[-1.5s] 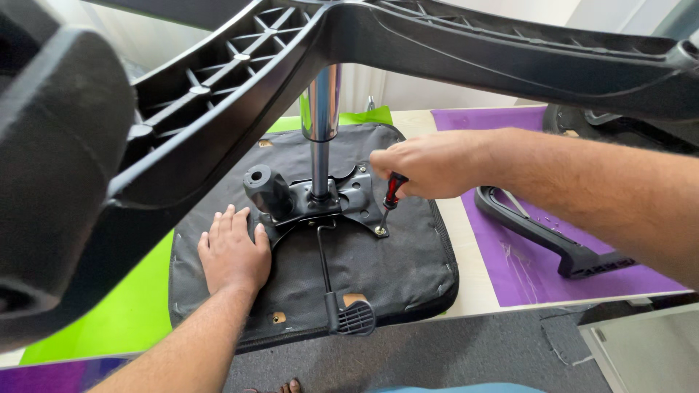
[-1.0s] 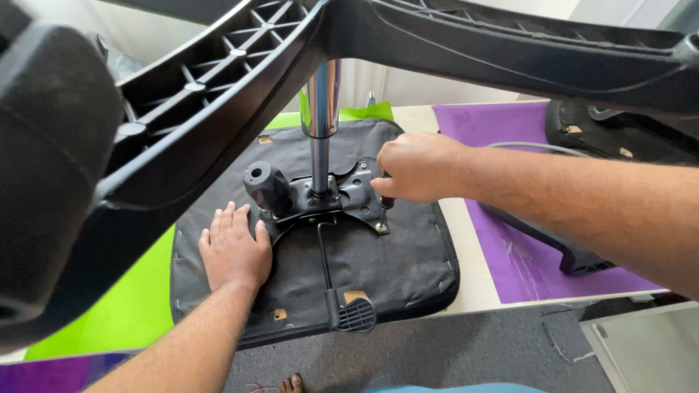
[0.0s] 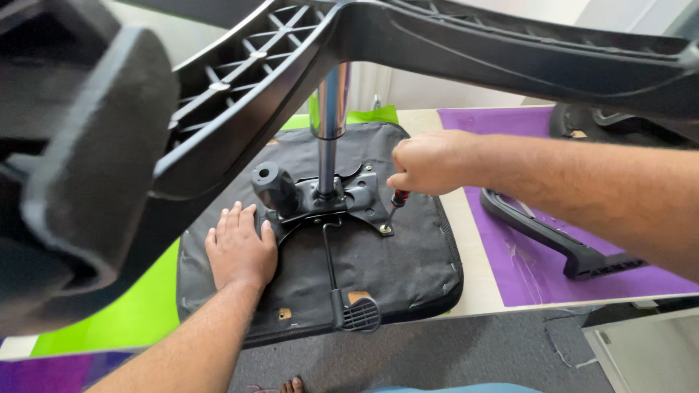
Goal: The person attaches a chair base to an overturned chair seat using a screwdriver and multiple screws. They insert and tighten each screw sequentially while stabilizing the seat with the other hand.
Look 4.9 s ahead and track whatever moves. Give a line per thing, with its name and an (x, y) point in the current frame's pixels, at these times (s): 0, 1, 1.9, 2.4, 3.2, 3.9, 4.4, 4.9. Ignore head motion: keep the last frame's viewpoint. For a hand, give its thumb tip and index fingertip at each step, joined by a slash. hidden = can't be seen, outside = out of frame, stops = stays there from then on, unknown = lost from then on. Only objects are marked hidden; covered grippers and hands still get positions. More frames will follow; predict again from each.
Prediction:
red and black screwdriver: (399, 200) (396, 201) (388, 211) (332, 235) (291, 266) (331, 264) (362, 261) (277, 214)
black office chair seat with base: (322, 225) (322, 225) (322, 225) (327, 230) (331, 229) (328, 222) (311, 229) (307, 237)
left hand: (266, 225)/(248, 206) (268, 227)/(249, 207) (270, 228)/(249, 209) (256, 253)/(249, 218) (235, 243)/(189, 226) (252, 265)/(199, 260) (252, 293)/(188, 254) (255, 303)/(258, 235)
right hand: (394, 187)/(412, 171) (397, 185)/(420, 181) (395, 203)/(413, 199) (347, 233)/(360, 238) (294, 282)/(309, 275) (340, 281)/(350, 261) (374, 272)/(378, 255) (282, 223)/(296, 203)

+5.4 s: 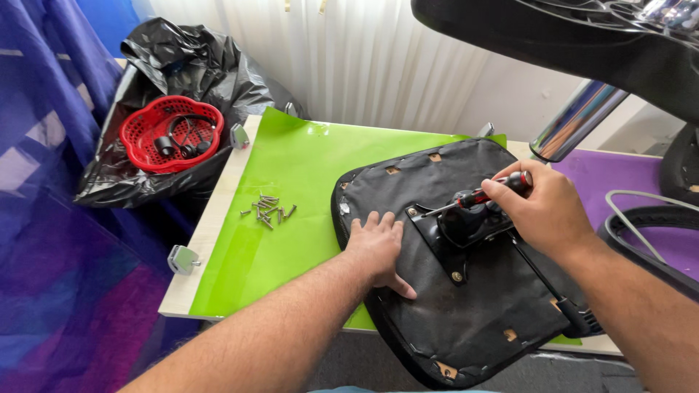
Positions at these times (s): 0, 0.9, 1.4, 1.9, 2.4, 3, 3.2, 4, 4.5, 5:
red and black screwdriver: (472, 199) (445, 189) (436, 179) (433, 177) (436, 186) (436, 184) (439, 184) stops
left hand: (410, 302)/(395, 220) (411, 239)/(393, 199) (407, 234)/(386, 199) stops
right hand: (486, 183)/(498, 180) (448, 180)/(459, 176) (434, 154)/(438, 152) (426, 162)/(444, 155) (438, 187)/(446, 179) (436, 177)/(450, 173) (445, 190)/(449, 170) (438, 171)/(450, 172) (452, 181)/(445, 169) (445, 178)/(446, 170)

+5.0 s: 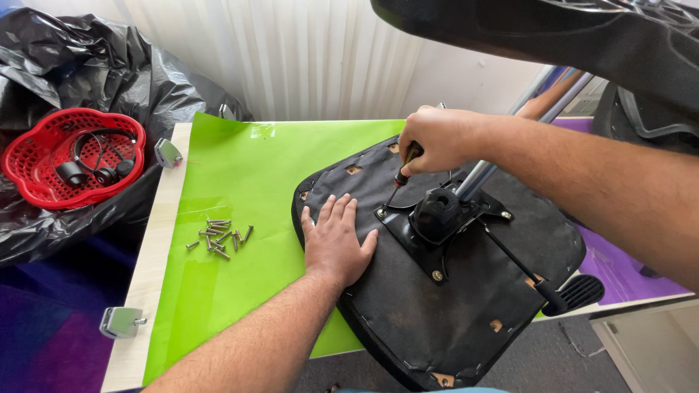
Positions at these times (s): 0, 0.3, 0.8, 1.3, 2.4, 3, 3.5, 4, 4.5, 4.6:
red and black screwdriver: (403, 176) (402, 178) (405, 182) (405, 175) (424, 170) (511, 265) (510, 270) (493, 261) stops
left hand: (373, 234)/(349, 199) (374, 234)/(350, 200) (373, 235)/(349, 200) (373, 234)/(350, 200) (373, 235)/(350, 201) (437, 281)/(431, 266) (436, 273)/(433, 270) (431, 281)/(429, 272) stops
right hand: (409, 176)/(409, 166) (406, 170)/(419, 159) (415, 178)/(421, 161) (411, 171)/(410, 157) (442, 170)/(450, 165) (521, 261)/(529, 255) (520, 266)/(526, 260) (502, 260)/(509, 256) (496, 252)/(512, 255) (498, 248)/(513, 252)

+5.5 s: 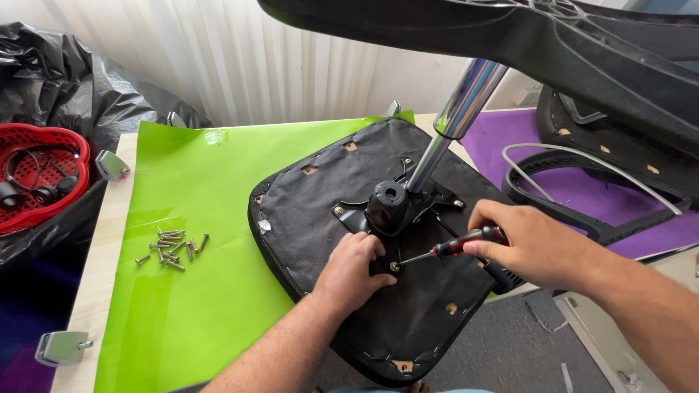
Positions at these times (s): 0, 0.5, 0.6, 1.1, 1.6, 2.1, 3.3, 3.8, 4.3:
left hand: (392, 284)/(380, 255) (362, 257)/(346, 242) stops
right hand: (465, 246)/(479, 237) (471, 245)/(483, 239) (470, 246)/(483, 233) (463, 246)/(464, 235) (451, 238)/(468, 241) (464, 263)/(458, 243) (445, 231)/(465, 238) (448, 239)/(460, 243) (465, 264)/(449, 250)

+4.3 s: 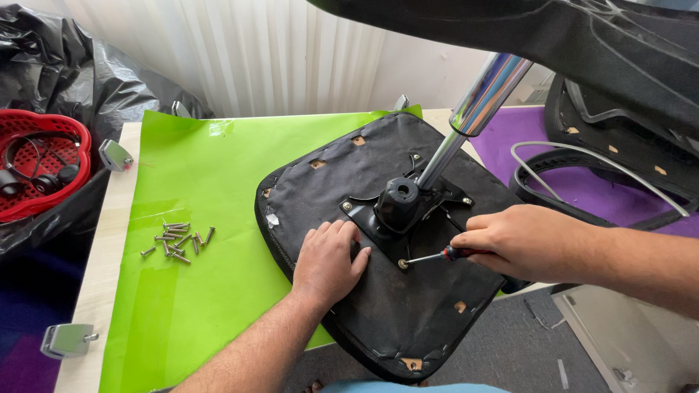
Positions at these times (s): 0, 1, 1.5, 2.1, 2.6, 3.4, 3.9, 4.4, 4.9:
red and black screwdriver: (454, 252) (456, 257) (464, 258) (468, 260) (446, 268) (456, 250) (457, 248) (449, 250) (456, 251)
left hand: (368, 250)/(354, 242) (370, 253)/(356, 243) (372, 252)/(357, 242) (371, 249)/(356, 241) (372, 250)/(359, 242) (373, 251)/(358, 243) (380, 264)/(372, 239) (387, 276)/(387, 235) (390, 276)/(389, 235)
right hand: (476, 265)/(460, 250) (465, 264)/(453, 251) (469, 265)/(460, 252) (472, 254)/(481, 265) (468, 277)/(443, 263) (472, 262)/(453, 251) (473, 258)/(452, 248) (469, 263)/(444, 251) (468, 250)/(472, 254)

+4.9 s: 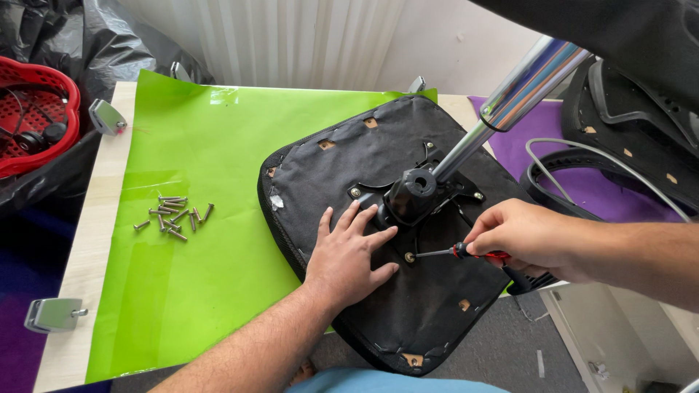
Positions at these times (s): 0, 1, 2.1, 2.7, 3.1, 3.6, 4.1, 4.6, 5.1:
left hand: (393, 271)/(394, 228) (393, 271)/(394, 228) (394, 269)/(392, 229) (394, 269)/(392, 228) (420, 224)/(387, 171) (424, 219)/(390, 196) (417, 222)/(393, 191) (401, 232)/(391, 187) (401, 232)/(389, 186)
right hand: (476, 251)/(479, 254) (475, 264)/(454, 246) (482, 261)/(452, 246) (473, 235)/(476, 245) (488, 256)/(477, 246) (484, 258)/(474, 243) (483, 260)/(472, 247) (483, 276)/(455, 255) (467, 262)/(458, 247)

